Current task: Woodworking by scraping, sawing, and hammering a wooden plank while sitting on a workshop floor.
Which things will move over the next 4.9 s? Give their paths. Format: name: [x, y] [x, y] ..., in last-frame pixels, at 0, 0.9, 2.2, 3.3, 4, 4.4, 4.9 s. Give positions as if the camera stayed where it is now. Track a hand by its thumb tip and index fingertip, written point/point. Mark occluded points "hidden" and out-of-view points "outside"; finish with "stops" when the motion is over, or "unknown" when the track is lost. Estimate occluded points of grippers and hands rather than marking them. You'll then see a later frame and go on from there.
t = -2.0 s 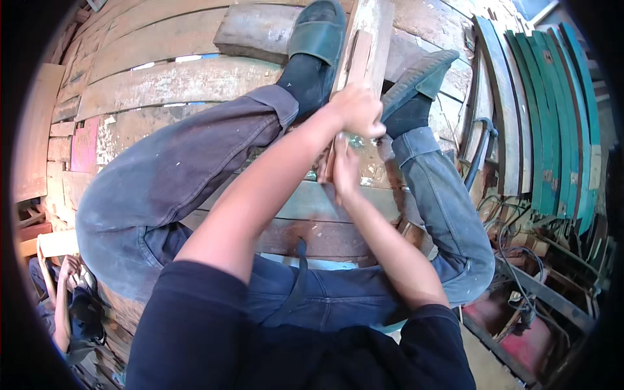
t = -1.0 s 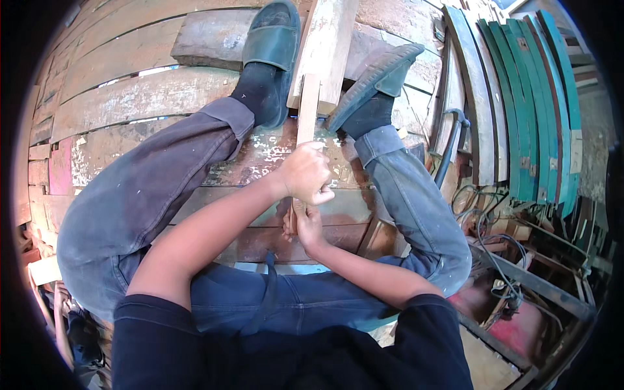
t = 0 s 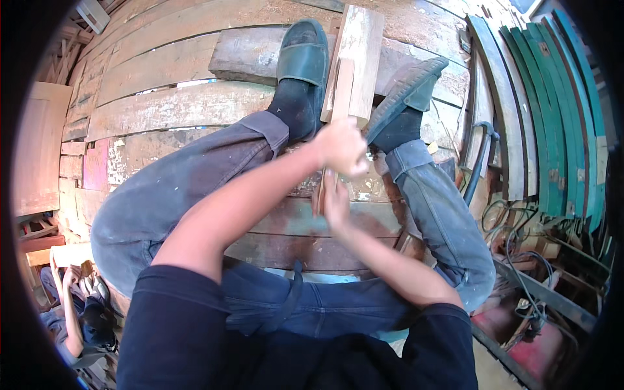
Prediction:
thin wooden strip: [337, 132] [335, 107] [342, 138] [336, 128] [344, 153] [347, 144] [354, 133]
left hand: [359, 161]/[347, 153] [363, 130]/[347, 119] [361, 171]/[349, 163] [356, 157]/[345, 147] [357, 198]/[345, 188] [375, 198]/[367, 188] [377, 195]/[368, 184]
right hand: [329, 172]/[319, 185] [332, 137]/[316, 156] [335, 178]/[321, 195] [328, 165]/[317, 182] [322, 193]/[317, 203] [328, 189]/[329, 194] [342, 180]/[341, 191]

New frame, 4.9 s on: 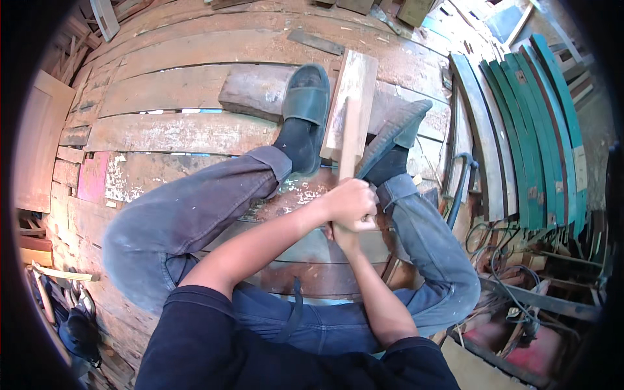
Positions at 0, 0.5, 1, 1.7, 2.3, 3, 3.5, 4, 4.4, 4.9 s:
thin wooden strip: [346, 168] [357, 170] [349, 168] [352, 166] [336, 178] [344, 175] [337, 183] [352, 176] [340, 162] [347, 167]
left hand: [368, 221]/[360, 212] [388, 232]/[379, 225] [386, 244]/[381, 236] [388, 246]/[382, 239] [388, 248]/[382, 241] [388, 252]/[382, 244] [389, 252]/[381, 245] [387, 253]/[379, 246] [386, 253]/[378, 247] [387, 145]/[376, 132]
right hand: [335, 210]/[334, 220] [343, 201]/[343, 206] [341, 202]/[342, 206] [338, 201]/[340, 205] [325, 208]/[329, 210] [319, 218]/[338, 208] [315, 226]/[326, 218] [320, 222]/[329, 216] [317, 213]/[327, 203] [340, 189]/[363, 158]

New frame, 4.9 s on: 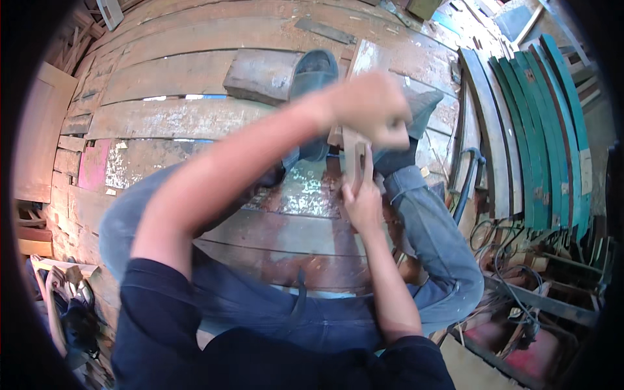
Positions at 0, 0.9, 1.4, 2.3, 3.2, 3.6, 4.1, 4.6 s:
thin wooden strip: [355, 156] [351, 169] [349, 181] [349, 187] [342, 167] [341, 165] [336, 151] [335, 159]
thick wooden block with worn white paint: [369, 63] [369, 63] [369, 63] [369, 63] [369, 63] [369, 63] [372, 96] [366, 111]
left hand: [400, 134]/[388, 120] [280, 158]/[294, 149] [285, 162]/[299, 151] [284, 165]/[299, 153] [331, 186]/[333, 164] [341, 178]/[338, 164] [335, 179]/[331, 183] [335, 185]/[330, 185]
right hand: [347, 179]/[372, 147] [343, 189]/[357, 160] [344, 199]/[355, 170] [340, 201]/[353, 174] [331, 179]/[349, 155] [341, 176]/[345, 155] [361, 135]/[348, 139] [356, 160]/[351, 162]

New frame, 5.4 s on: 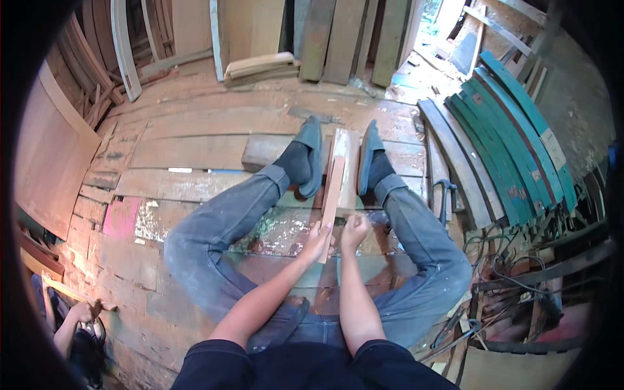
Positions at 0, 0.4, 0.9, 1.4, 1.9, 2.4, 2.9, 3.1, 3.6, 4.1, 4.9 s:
thin wooden strip: [331, 207] [331, 215] [335, 225] [334, 229] [334, 203] [331, 237] [337, 200] [340, 201] [340, 199] [340, 198] [341, 194]
left hand: [330, 224]/[330, 229] [330, 232]/[331, 236] [335, 237]/[336, 244] [336, 243]/[337, 252] [336, 221]/[339, 231] [340, 273]/[337, 276] [349, 227]/[347, 228] [351, 226]/[349, 229] [349, 227]/[347, 232] [349, 226]/[348, 233] [347, 221]/[344, 225]
right hand: [352, 215]/[351, 215] [358, 180]/[354, 178] [342, 152]/[343, 144] [343, 152]/[339, 150] [347, 133]/[340, 147] [343, 175]/[337, 192] [343, 128]/[337, 143] [344, 127]/[339, 141] [337, 129]/[343, 126] [330, 136]/[343, 125] [337, 109]/[340, 113]

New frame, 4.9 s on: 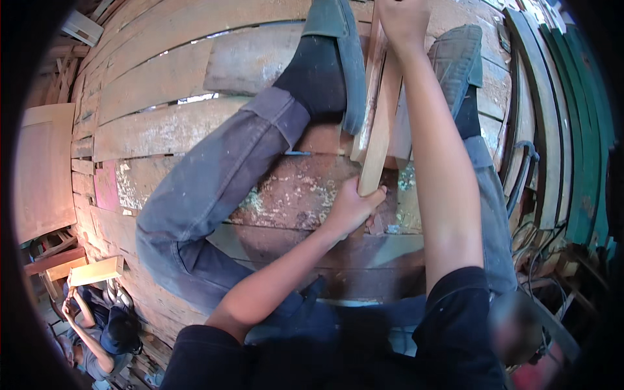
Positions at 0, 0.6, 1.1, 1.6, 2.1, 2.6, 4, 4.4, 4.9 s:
thin wooden strip: [380, 136] [366, 181] [367, 161] [370, 159] [360, 192] [372, 163] [382, 163] [366, 207] [368, 208]
left hand: [386, 189]/[379, 192] [377, 215]/[371, 221] [376, 198]/[374, 210] [383, 186]/[383, 195] [363, 227]/[355, 240] [377, 210]/[375, 219] [384, 209]/[385, 217] [370, 244]/[368, 248] [391, 175]/[394, 179]
right hand: outside [412, 59]/[396, 94] [392, 26]/[384, 50] [400, 5]/[391, 25] [401, 73]/[382, 107] [395, 12]/[388, 36] outside/[388, 10] [390, 48]/[377, 73] outside

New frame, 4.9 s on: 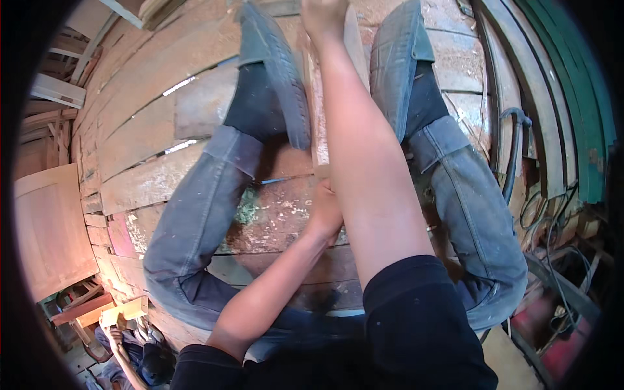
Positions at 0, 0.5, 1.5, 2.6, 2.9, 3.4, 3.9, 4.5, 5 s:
thin wooden strip: [340, 222] [344, 222] [336, 204] [331, 148] [336, 188] [336, 194] [337, 199] [337, 214] [338, 226]
left hand: [359, 184]/[363, 187] [369, 264]/[369, 272] [361, 251]/[358, 261] [361, 201]/[356, 208] [360, 230]/[357, 243] [367, 242]/[363, 252] [364, 241]/[362, 251] [376, 183]/[375, 191] [364, 261]/[361, 274]
right hand: outside [333, 97]/[332, 132] [322, 62]/[320, 94] outside/[311, 15] [313, 33]/[317, 59] [319, 39]/[320, 74] [311, 50]/[316, 78] outside/[318, 0] [328, 93]/[324, 125]

